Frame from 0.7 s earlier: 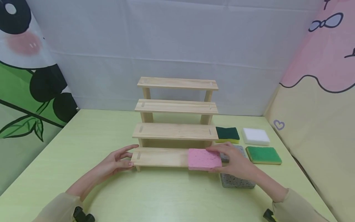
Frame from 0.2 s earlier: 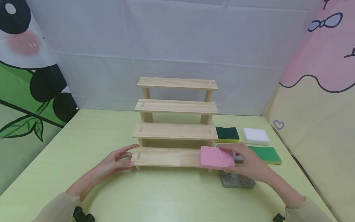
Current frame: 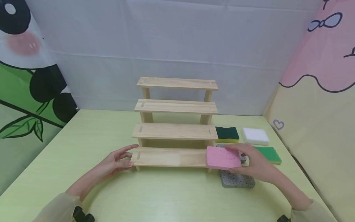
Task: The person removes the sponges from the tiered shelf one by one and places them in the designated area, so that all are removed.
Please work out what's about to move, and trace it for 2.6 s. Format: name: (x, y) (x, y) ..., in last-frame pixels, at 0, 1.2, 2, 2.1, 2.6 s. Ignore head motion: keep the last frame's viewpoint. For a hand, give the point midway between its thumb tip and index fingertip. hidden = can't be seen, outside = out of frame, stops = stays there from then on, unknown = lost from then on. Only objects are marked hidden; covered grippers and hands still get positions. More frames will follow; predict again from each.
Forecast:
pink sponge: (224, 158) (260, 167) (275, 175) stops
right hand: (222, 158) (256, 166) (272, 174) (272, 174) (270, 176)

